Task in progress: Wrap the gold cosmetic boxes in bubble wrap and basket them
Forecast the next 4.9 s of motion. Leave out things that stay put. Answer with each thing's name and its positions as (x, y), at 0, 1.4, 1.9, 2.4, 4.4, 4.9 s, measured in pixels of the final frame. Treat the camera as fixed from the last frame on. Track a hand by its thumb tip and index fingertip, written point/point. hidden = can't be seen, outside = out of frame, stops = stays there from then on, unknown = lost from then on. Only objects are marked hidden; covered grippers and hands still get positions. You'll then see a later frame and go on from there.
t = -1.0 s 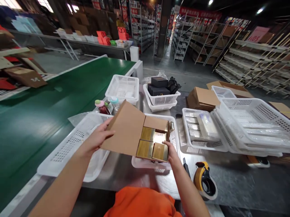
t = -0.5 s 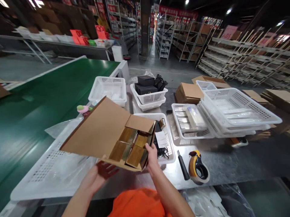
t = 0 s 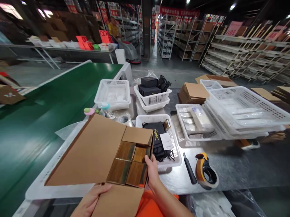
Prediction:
brown cardboard carton of gold boxes: (123, 160) (128, 154) (121, 165) (125, 170) hidden (93, 173)
white paper slip: (166, 141) (166, 141) (166, 141) (164, 140) (113, 160) hidden
left hand: (111, 184)/(113, 177) (120, 162)/(125, 159) (113, 170)/(118, 167) (108, 178)/(117, 176) unknown
right hand: (145, 155)/(146, 153) (142, 160)/(145, 155) (144, 162)/(148, 145) (161, 152)/(158, 145) (133, 161)/(129, 154) (171, 128)/(167, 121)

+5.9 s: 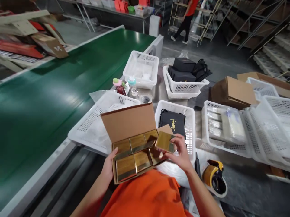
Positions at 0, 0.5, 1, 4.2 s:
small gold cosmetic box: (165, 142) (143, 159) (142, 162) hidden
right hand: (166, 151)/(170, 142) (147, 168)/(148, 159) (145, 170)/(145, 158) unknown

